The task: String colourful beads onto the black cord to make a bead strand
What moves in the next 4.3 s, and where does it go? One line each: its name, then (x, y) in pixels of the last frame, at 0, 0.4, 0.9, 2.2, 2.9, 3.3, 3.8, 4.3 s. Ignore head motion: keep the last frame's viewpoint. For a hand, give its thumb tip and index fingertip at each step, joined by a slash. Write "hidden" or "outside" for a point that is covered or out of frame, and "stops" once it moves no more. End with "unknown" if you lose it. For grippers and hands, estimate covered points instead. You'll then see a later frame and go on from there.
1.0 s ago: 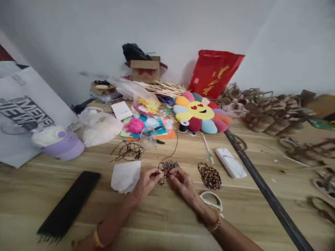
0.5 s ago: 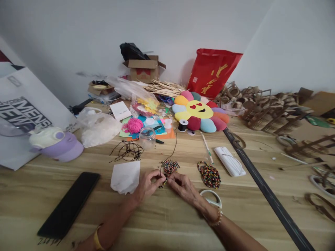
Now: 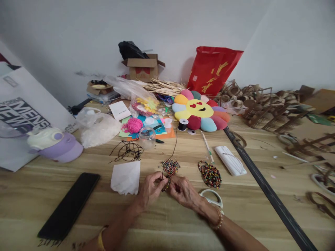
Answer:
colourful bead strand on black cord: (166, 186) (167, 182) (171, 181) (172, 183) (173, 181) (173, 181) (182, 178) (182, 178)
left hand: (167, 179)/(166, 186) (162, 184)/(167, 182) (121, 138)/(122, 139) (140, 152)/(143, 154) (141, 151)/(143, 154) (141, 152)/(142, 155) (161, 167)/(163, 169) (163, 167)/(165, 158)
right hand: (171, 186)/(174, 192) (171, 183)/(174, 190) (174, 183)/(177, 191) (174, 184)/(177, 191) (175, 181)/(177, 188) (174, 180)/(178, 187) (186, 168)/(189, 178) (186, 169)/(188, 177)

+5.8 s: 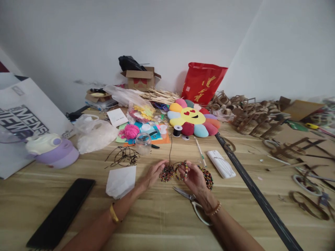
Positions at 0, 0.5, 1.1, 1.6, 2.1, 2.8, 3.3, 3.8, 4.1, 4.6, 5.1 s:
colourful bead strand on black cord: (182, 172) (172, 181) (161, 187) (161, 188) (157, 191) (158, 194) (159, 198) (161, 199) (161, 198) (159, 195) (160, 194)
left hand: (165, 165)/(169, 161) (169, 178)/(169, 180) (161, 183)/(160, 184) (158, 183)/(159, 186) (157, 186)/(161, 188) (160, 186)/(161, 190) (160, 190)/(160, 193) (161, 190)/(161, 194) (161, 190)/(161, 194) (161, 187)/(159, 191) (160, 186)/(160, 191)
right hand: (187, 164)/(190, 170) (177, 173)/(176, 181) (163, 185)/(164, 191) (164, 185)/(162, 187) (164, 192)/(157, 192) (164, 189)/(161, 191) unknown

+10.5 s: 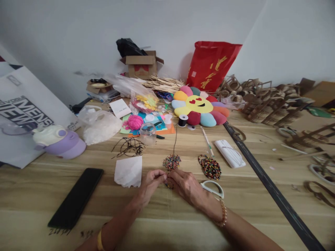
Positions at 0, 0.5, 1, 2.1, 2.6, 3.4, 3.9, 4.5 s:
colourful bead strand on black cord: (169, 184) (169, 184) (169, 184) (166, 183) (167, 185) (169, 179) (167, 175) (170, 180)
left hand: (169, 176)/(168, 179) (170, 175)/(168, 180) (171, 176)/(168, 180) (167, 177)/(169, 176) (168, 178)/(171, 182) (166, 174)/(166, 178) (163, 168)/(163, 168) (168, 177)/(168, 173)
right hand: (170, 180)/(170, 184) (171, 180)/(170, 184) (172, 180)/(170, 182) (172, 178)/(172, 181) (171, 179)/(171, 183) (173, 176)/(172, 179) (172, 171)/(175, 176) (173, 172)/(174, 175)

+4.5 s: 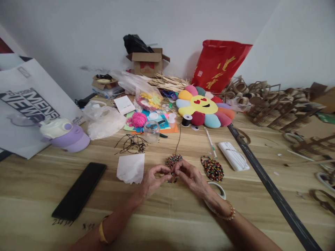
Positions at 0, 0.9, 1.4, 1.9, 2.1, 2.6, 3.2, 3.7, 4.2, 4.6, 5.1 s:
colourful bead strand on black cord: (172, 178) (170, 176) (169, 178) (171, 181) (172, 183) (172, 185) (173, 179) (172, 178) (172, 179) (175, 186) (174, 190)
left hand: (171, 176)/(171, 172) (170, 175)/(168, 175) (171, 173)/(170, 179) (169, 176)/(169, 180) (169, 178)/(169, 183) (168, 181)/(168, 184) (168, 176)/(168, 178) (170, 174)/(172, 175) (173, 177)/(173, 179) (175, 182)/(175, 184) (175, 185)/(174, 187)
right hand: (176, 171)/(177, 175) (171, 176)/(174, 177) (176, 174)/(175, 177) (175, 176)/(175, 180) (176, 178)/(175, 181) (174, 180)/(173, 184) (175, 174)/(174, 179) (176, 174)/(174, 177) (175, 176)/(175, 179) (175, 173)/(181, 179) (175, 172)/(180, 180)

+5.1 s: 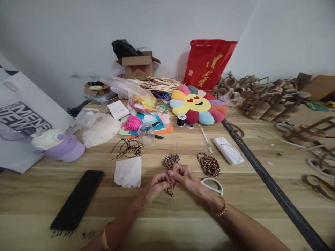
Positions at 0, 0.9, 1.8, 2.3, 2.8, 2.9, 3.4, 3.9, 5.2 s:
colourful bead strand on black cord: (170, 190) (169, 180) (163, 175) (166, 175) (170, 179) (170, 180) (170, 180) (170, 179) (171, 176)
white-handled scissors: (210, 185) (210, 185) (186, 181) (176, 184) (177, 185) (177, 185) (177, 185) (178, 186) (194, 182)
left hand: (171, 185)/(171, 186) (173, 177)/(170, 177) (164, 173)/(162, 172) (166, 173)/(165, 171) (169, 174)/(169, 173) (169, 174)/(169, 173) (170, 175)/(170, 174) (170, 176)/(170, 174) (171, 180)/(169, 178)
right hand: (170, 172)/(176, 179) (203, 185)/(197, 177) (192, 187)/(191, 167) (182, 195)/(179, 174) (183, 198)/(179, 176) (183, 198)/(179, 176) (182, 199)/(178, 177) (184, 198)/(180, 178) (189, 185)/(186, 173)

